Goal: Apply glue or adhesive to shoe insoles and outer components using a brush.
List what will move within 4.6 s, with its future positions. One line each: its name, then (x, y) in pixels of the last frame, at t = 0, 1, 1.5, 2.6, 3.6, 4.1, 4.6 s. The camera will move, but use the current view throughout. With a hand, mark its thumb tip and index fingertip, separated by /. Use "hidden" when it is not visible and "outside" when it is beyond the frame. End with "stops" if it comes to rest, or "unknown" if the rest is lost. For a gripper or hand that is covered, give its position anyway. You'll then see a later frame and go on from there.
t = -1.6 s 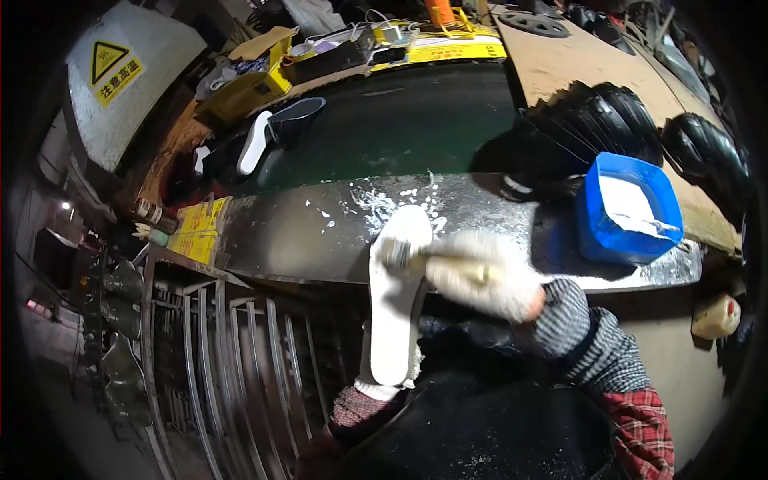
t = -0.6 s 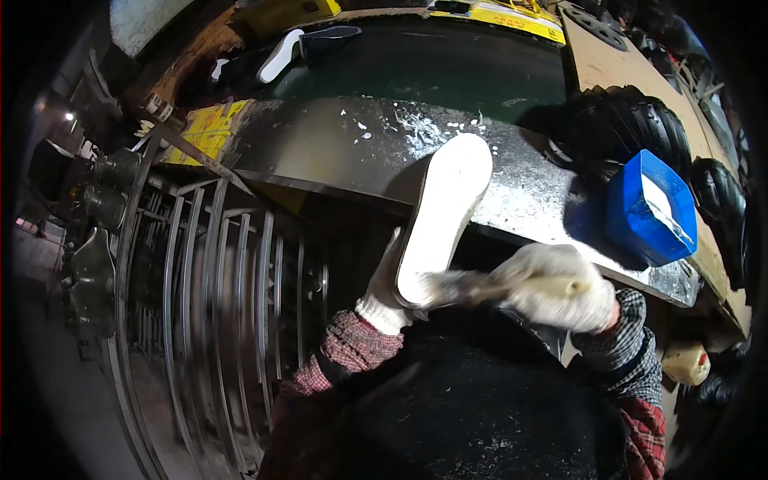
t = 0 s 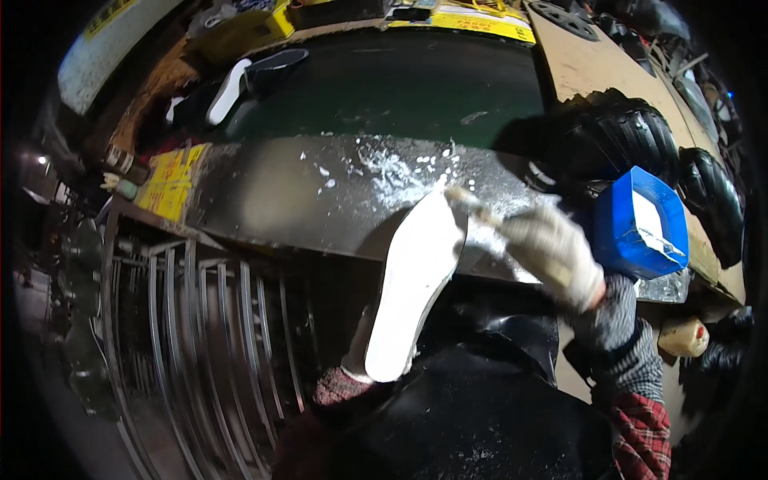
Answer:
wooden-handled glue brush: (498, 224) (660, 373) (664, 380) (518, 245) (577, 284) (587, 228) (549, 272)
shoe last with white insole: (415, 286) (266, 71) stops
black shoe upper: hidden (526, 142) (343, 97) (394, 255) (424, 203) (383, 249) (362, 116)
left hand: (365, 301)/(417, 310) (525, 113)/(542, 129) (385, 157)/(363, 162) (408, 282)/(412, 261) (411, 216)/(397, 245) (400, 284)/(404, 276) (408, 140)/(401, 107)
right hand: (515, 249)/(505, 229) (637, 378)/(659, 347) (643, 392)/(656, 356) (544, 269)/(541, 237) (581, 290)/(579, 273) (591, 253)/(595, 229) (554, 299)/(558, 270)

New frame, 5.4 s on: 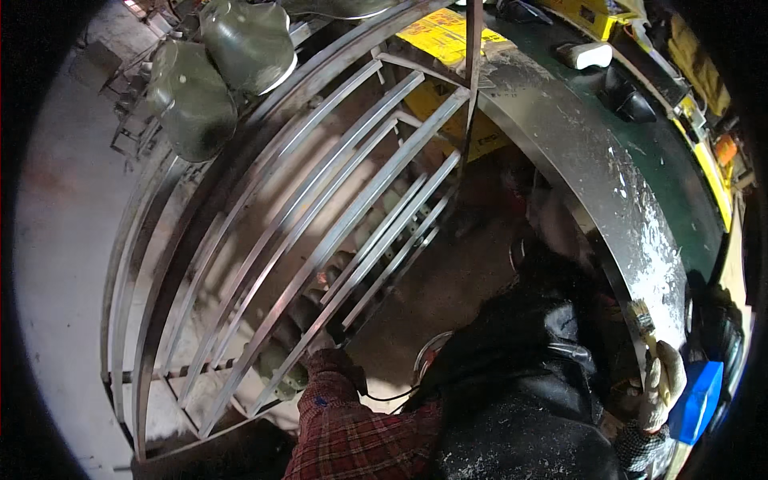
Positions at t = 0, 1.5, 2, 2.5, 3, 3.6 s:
wooden-handled glue brush: (649, 342) (694, 438) (665, 352) (683, 339) (641, 366) (652, 372)
shoe last with white insole: hidden (579, 274) (588, 294) (607, 303) (597, 298) (614, 277)
left hand: (333, 334)/(320, 332) (579, 278)/(590, 334) (595, 293)/(594, 312) (607, 289)/(627, 312) (589, 292)/(603, 312) (629, 312)/(628, 287)

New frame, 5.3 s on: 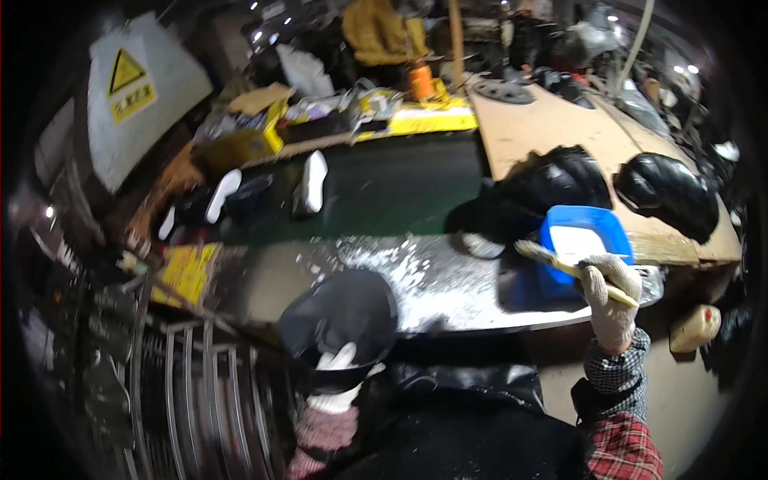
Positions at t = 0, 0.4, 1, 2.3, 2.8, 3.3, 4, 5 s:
wooden-handled glue brush: (574, 271) (433, 263) (404, 386) (472, 313) (392, 343) (412, 369) (608, 239) (428, 266)
black shoe upper: (340, 326) (348, 325) (395, 292) (306, 204) stops
shoe last with white insole: hidden hidden hidden hidden hidden hidden (409, 331) (378, 328)
left hand: (358, 353)/(359, 326) (359, 337)/(354, 314) (383, 308)/(385, 320) (300, 365)/(301, 356) outside outside/(318, 473) (359, 362)/(398, 334) (344, 359)/(390, 348)
right hand: (582, 268)/(581, 262) (444, 269)/(437, 261) (426, 405)/(410, 383) (490, 318)/(488, 304) (407, 355)/(409, 330) (426, 377)/(421, 362) (607, 230)/(611, 232) (428, 272)/(429, 272)

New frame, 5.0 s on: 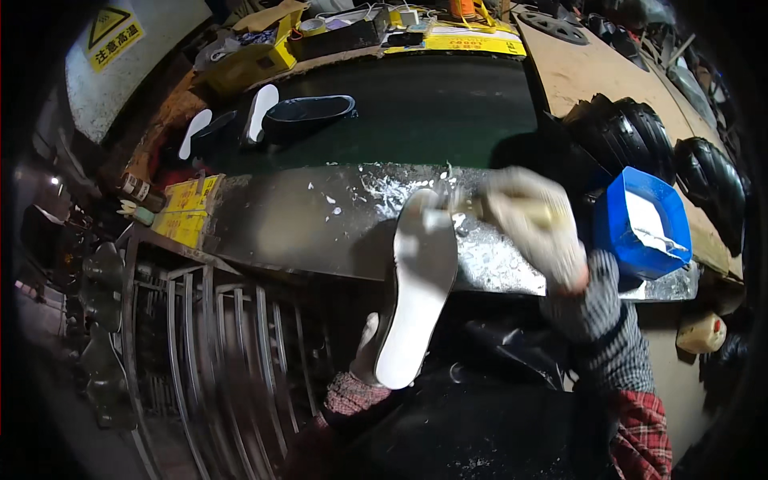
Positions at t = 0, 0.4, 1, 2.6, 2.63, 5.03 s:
wooden-handled glue brush: (486, 209) (480, 317) (446, 287) (620, 229) (595, 225) (495, 285)
shoe last with white insole: (415, 288) (422, 284) (385, 233) (258, 110) stops
black shoe upper: hidden hidden hidden (350, 224) (361, 235) (315, 100)
left hand: (363, 309)/(419, 298) (388, 303)/(435, 290) (338, 244)/(385, 251) (343, 257)/(351, 243) (359, 264)/(360, 258) (331, 442)/(321, 437)
right hand: (488, 218)/(486, 217) (486, 340)/(478, 331) (460, 314)/(452, 296) (627, 263)/(628, 232) (612, 257)/(611, 225) (514, 293)/(513, 268)

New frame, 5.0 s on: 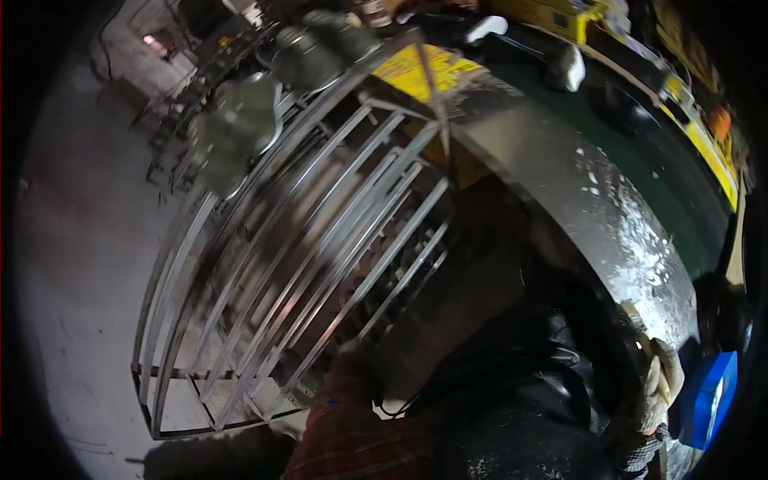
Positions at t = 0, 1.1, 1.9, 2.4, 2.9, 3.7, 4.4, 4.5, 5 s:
wooden-handled glue brush: (646, 346) hidden (673, 354) (703, 282) (626, 385) (653, 338) hidden hidden hidden
shoe last with white insole: hidden (483, 249) (518, 261) (535, 299) (564, 271) (510, 253) (562, 65) stops
black shoe upper: hidden hidden hidden hidden hidden hidden (690, 280) (688, 280) (616, 239)
left hand: (376, 347)/(370, 335) (465, 301)/(505, 305) (545, 274)/(582, 306) (554, 283)/(585, 316) (578, 291)/(597, 302) (543, 246)/(579, 289) (727, 276)/(726, 292) (726, 276)/(726, 283) (648, 301)/(654, 278)

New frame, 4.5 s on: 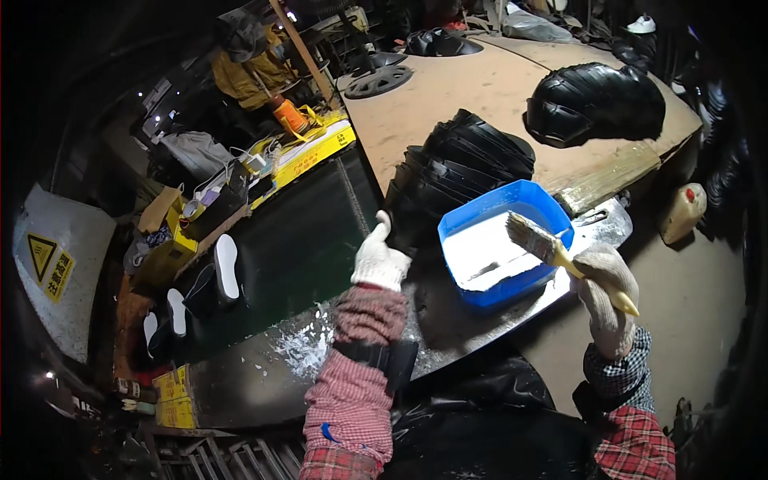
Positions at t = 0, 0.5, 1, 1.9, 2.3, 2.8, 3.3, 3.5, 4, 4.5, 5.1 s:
wooden-handled glue brush: (569, 262) (550, 230) (547, 286) (266, 435) (417, 380) (409, 376) (427, 356) (407, 355) (334, 373) (336, 412) (363, 443)
black shoe upper: (408, 228) (335, 334) (294, 344) (349, 339) (342, 349) (324, 379) (236, 266) stops
left hand: (377, 214)/(387, 209) (334, 386)/(323, 368) (294, 389)/(292, 372) (347, 399)/(348, 389) (326, 381)/(331, 398) (310, 403)/(305, 382) (250, 346)/(262, 335) (327, 465)/(341, 461) outside outside outside
right hand: (577, 284)/(579, 261) (535, 231)/(544, 226) (549, 286)/(554, 276) (272, 440)/(262, 415) (417, 395)/(414, 374) (431, 387)/(412, 373) (440, 367)/(441, 346) (421, 363)/(417, 337) (350, 380)/(341, 356) (351, 423)/(336, 406) (368, 447)/(355, 437)

